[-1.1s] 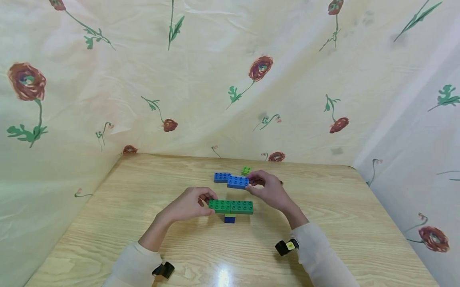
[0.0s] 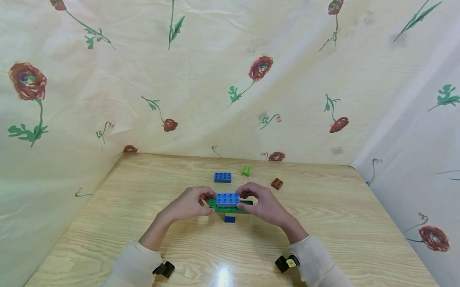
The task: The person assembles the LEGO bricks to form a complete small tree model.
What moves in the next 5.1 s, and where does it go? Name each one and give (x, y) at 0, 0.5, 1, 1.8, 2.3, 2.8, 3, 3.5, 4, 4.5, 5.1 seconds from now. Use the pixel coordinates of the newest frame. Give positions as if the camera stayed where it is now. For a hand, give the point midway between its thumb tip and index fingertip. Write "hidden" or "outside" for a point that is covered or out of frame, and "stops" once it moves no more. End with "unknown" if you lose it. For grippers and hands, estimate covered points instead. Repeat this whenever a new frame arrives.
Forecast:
right hand: (244, 200) (241, 203) (242, 204) (242, 203) (241, 203) (241, 204) (241, 203) (241, 204) (247, 199) (265, 184) (282, 180)

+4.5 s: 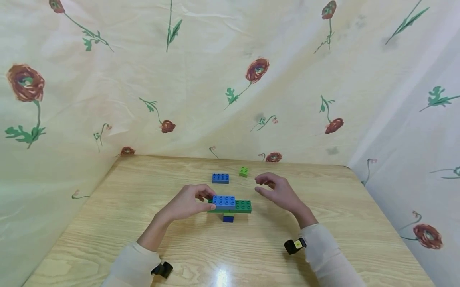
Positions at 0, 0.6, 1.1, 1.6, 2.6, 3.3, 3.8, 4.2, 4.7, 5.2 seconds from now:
brown 2x2 brick: (274, 184) (274, 184) (274, 184) (274, 183) (270, 183) (254, 189) (245, 197) (242, 201) stops
right hand: (263, 185) (279, 180) (285, 180) (284, 183) (280, 183) (263, 190) (254, 198) (251, 202) stops

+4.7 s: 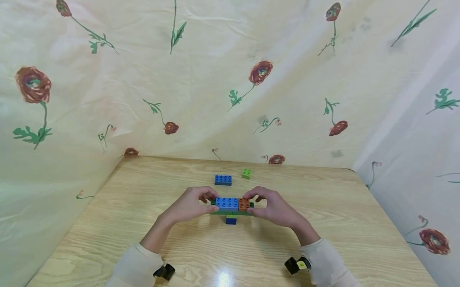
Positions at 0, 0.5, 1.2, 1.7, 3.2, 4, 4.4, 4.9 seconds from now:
left hand: (227, 204) (227, 204) (227, 204) (227, 204) (221, 193) (230, 173) (228, 174) (228, 180)

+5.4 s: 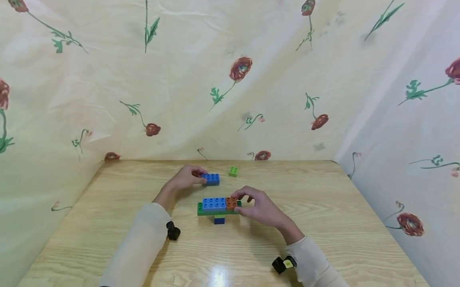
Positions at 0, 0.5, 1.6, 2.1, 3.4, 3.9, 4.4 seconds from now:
blue 2x4 brick: (211, 179) (207, 175) (214, 190) (219, 198) stops
left hand: (215, 178) (211, 174) (216, 190) (222, 198) stops

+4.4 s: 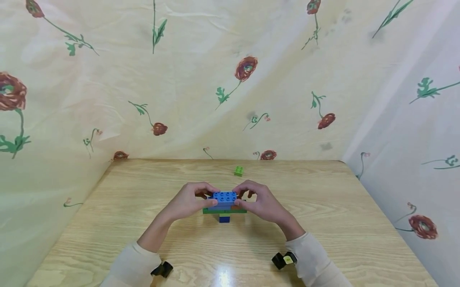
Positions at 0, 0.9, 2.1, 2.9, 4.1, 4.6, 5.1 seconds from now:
right hand: (241, 198) (240, 199) (251, 177) (252, 164) (245, 172) stops

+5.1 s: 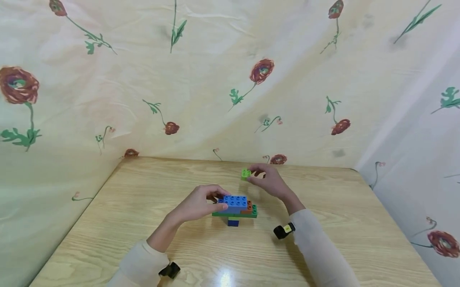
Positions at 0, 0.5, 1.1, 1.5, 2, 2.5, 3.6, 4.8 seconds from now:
blue 2x4 brick: (229, 210) (229, 210) (229, 210) (229, 210) (229, 210) (229, 210) (229, 210) (234, 197)
blue 2x4 brick: (235, 203) (238, 197) (236, 198) (236, 202) (235, 206) (235, 206) (235, 206) (239, 190)
lime green 2x2 brick: (246, 175) (246, 180) (242, 191) (238, 196) (235, 199) (236, 199) (236, 198) (239, 183)
green LEGO tree base with blue and lime trunk: (234, 216) (234, 216) (234, 216) (234, 216) (234, 216) (234, 216) (234, 216) (238, 203)
left hand: (237, 202) (240, 197) (239, 196) (238, 198) (240, 198) (241, 198) (241, 197) (242, 184)
right hand: (254, 175) (254, 180) (249, 191) (246, 196) (245, 199) (244, 200) (244, 199) (252, 186)

